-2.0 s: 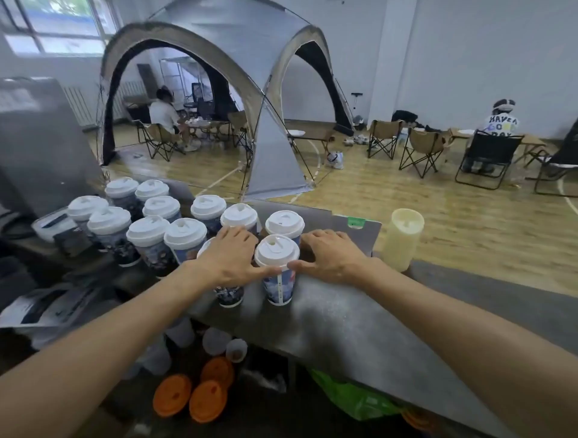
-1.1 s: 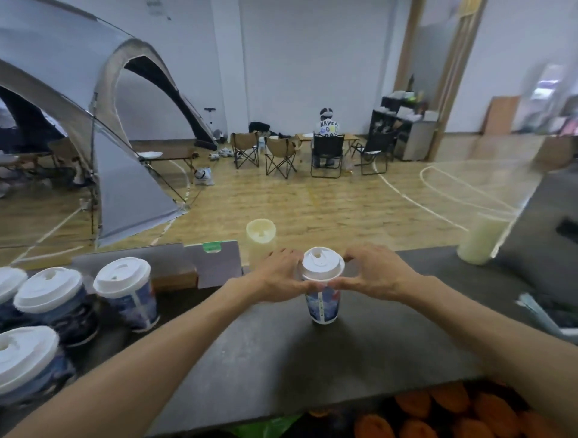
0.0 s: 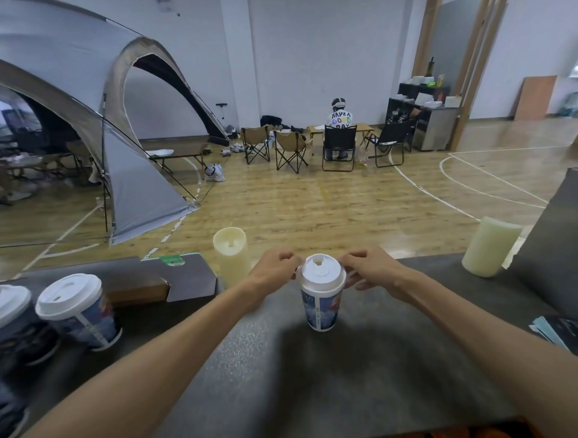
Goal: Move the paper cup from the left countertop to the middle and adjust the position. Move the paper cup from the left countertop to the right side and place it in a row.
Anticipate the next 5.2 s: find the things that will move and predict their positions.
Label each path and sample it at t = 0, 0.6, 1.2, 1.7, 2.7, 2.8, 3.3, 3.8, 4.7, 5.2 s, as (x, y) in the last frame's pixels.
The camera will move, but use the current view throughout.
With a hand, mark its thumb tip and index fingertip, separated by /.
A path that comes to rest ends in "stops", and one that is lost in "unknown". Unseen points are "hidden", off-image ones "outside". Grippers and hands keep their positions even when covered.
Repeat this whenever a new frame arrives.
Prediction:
blue paper cup with white lid: (322, 292) (323, 295) (323, 295) (323, 297) (324, 297) (325, 297) (323, 297) (395, 264) (434, 241) (423, 240)
left hand: (300, 258)/(303, 269) (304, 255)/(301, 240) (307, 255)/(306, 237) (307, 275)/(312, 255) (322, 298)/(310, 257) (322, 297)/(311, 257) (323, 297)/(315, 259) (397, 269)/(375, 248) (446, 240)/(414, 221) (296, 254)/(275, 225)
right hand: (339, 258)/(334, 268) (337, 256)/(346, 237) (337, 284)/(330, 253) (336, 294)/(333, 257) (325, 299)/(325, 259) (326, 300)/(330, 259) (326, 290)/(331, 258) (400, 274)/(398, 249) (444, 239)/(446, 221) (296, 251)/(289, 223)

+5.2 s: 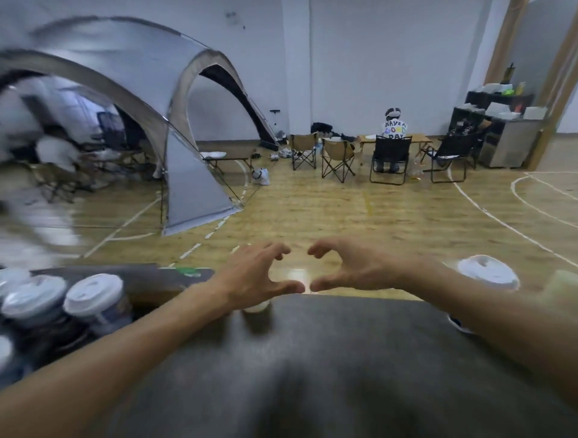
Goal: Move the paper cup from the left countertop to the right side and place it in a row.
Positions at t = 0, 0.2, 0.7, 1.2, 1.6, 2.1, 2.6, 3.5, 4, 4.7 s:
blue paper cup with white lid: (101, 305) (101, 305) (97, 310) (144, 308) (275, 326) (292, 318) stops
left hand: (308, 289)/(292, 251) (192, 297)/(182, 273) (72, 319)/(89, 274) (121, 322)/(144, 278) (261, 329)/(276, 294) (268, 305)/(273, 298) (291, 322)/(301, 287) (288, 320)/(299, 284) (283, 315)/(290, 280) (274, 305)/(286, 281)
right hand: (307, 286)/(307, 251) (209, 306)/(218, 274) (93, 312)/(119, 286) (144, 312)/(160, 290) (281, 335)/(281, 302) (312, 318)/(320, 312) (290, 317)/(291, 281) (295, 320)/(295, 285) (297, 320)/(300, 287) (304, 314)/(305, 282)

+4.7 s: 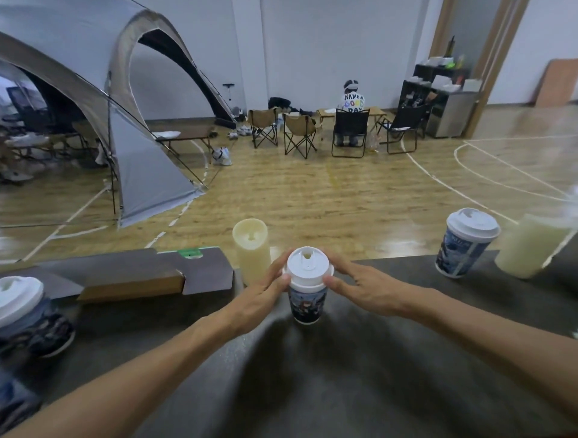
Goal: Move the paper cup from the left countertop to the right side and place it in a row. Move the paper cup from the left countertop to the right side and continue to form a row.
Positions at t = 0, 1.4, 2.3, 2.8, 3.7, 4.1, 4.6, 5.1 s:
blue paper cup with white lid: (307, 284) (412, 243) stops
blue paper cup with white lid: (14, 401) (14, 401) (14, 401) (14, 401) (14, 401) outside (193, 309) (299, 292)
left hand: (291, 274)/(297, 251) (422, 247)/(406, 220) (439, 238)/(414, 221) (427, 243)/(399, 208) outside outside (173, 324)/(168, 282) (293, 301)/(277, 272)
right hand: (323, 278)/(316, 250) (424, 248)/(414, 212) (433, 242)/(419, 211) (426, 239)/(414, 202) outside/(20, 335) outside (174, 326)/(201, 291) (294, 299)/(311, 272)

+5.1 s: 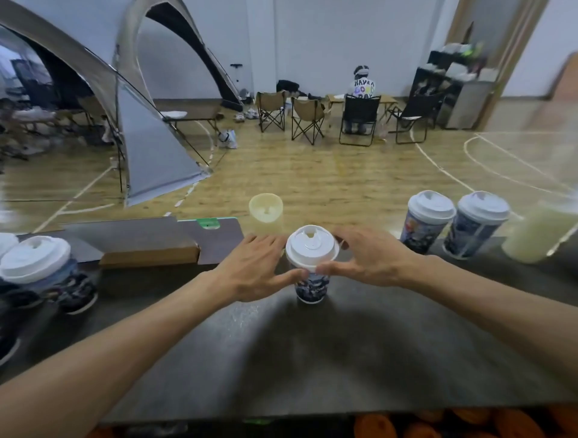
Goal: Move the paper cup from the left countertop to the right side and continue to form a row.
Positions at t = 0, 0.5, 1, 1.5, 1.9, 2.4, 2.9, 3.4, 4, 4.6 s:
left hand: (308, 269)/(292, 244) (315, 272)/(302, 236) (311, 260)/(312, 229) (305, 256)/(301, 219) (293, 245)/(312, 237) (294, 238)/(307, 233) (297, 238)/(312, 238) (300, 238)/(320, 238) (309, 271)/(302, 230) (293, 262)/(309, 236)
right hand: (311, 266)/(325, 245) (318, 270)/(325, 247) (321, 264)/(311, 234) (332, 249)/(320, 220) (331, 239)/(320, 238) (331, 238)/(318, 221) (338, 250)/(325, 223) (325, 274)/(321, 235) (328, 275)/(325, 230) (329, 274)/(324, 229)

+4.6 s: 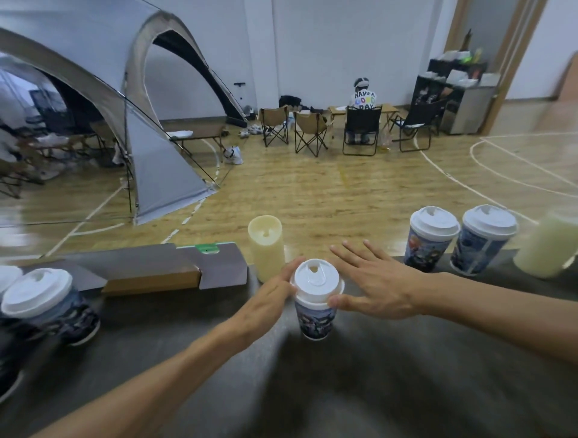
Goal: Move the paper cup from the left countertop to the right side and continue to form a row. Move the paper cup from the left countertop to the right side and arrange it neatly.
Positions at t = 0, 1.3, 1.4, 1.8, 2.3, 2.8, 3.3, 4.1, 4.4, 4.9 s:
blue paper cup with white lid: (317, 298) (373, 244) (375, 242) (381, 243) (379, 239) stops
blue paper cup with white lid: (52, 307) (52, 307) (52, 307) (52, 307) (52, 307) (52, 307) (33, 311) (216, 304) (295, 302) (306, 303)
left hand: (293, 288)/(308, 260) (377, 250)/(367, 220) (378, 246)/(369, 218) (384, 247)/(374, 223) (377, 250)/(355, 204) (125, 282)/(98, 259) (29, 315)/(9, 297) (216, 311)/(208, 278) (295, 306)/(284, 264) (307, 298)/(303, 266)
right hand: (329, 301)/(324, 252) (383, 249)/(379, 219) (385, 247)/(381, 216) (389, 246)/(388, 222) (381, 246)/(370, 201) (191, 290)/(188, 252) (39, 313)/(70, 277) (215, 312)/(224, 282) (296, 313)/(296, 268) (320, 311)/(307, 274)

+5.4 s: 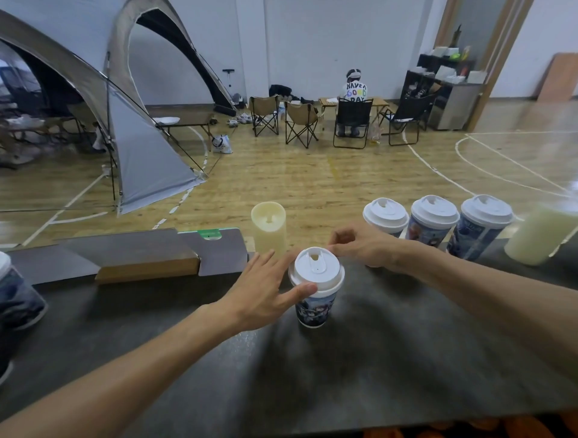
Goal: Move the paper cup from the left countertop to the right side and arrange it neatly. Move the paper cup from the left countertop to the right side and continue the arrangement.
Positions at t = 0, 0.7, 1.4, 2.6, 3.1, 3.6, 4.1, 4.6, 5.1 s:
blue paper cup with white lid: (316, 286) (316, 287) (315, 286) (316, 285) (316, 284) (326, 248) (329, 236) (324, 249) (324, 249)
left hand: (315, 282)/(308, 250) (313, 283)/(303, 248) (314, 284)/(307, 251) (294, 255)/(306, 253) (293, 249)/(306, 247) (330, 253)/(319, 218) (333, 235)/(321, 206) (321, 234)/(311, 190) (31, 297)/(27, 237)
right hand: (324, 252)/(330, 255) (332, 267)/(314, 246) (324, 287)/(321, 248) (330, 283)/(324, 238) (329, 283)/(321, 241) (340, 256)/(333, 217) (342, 234)/(336, 203) (327, 233)/(317, 191) (87, 282)/(77, 237)

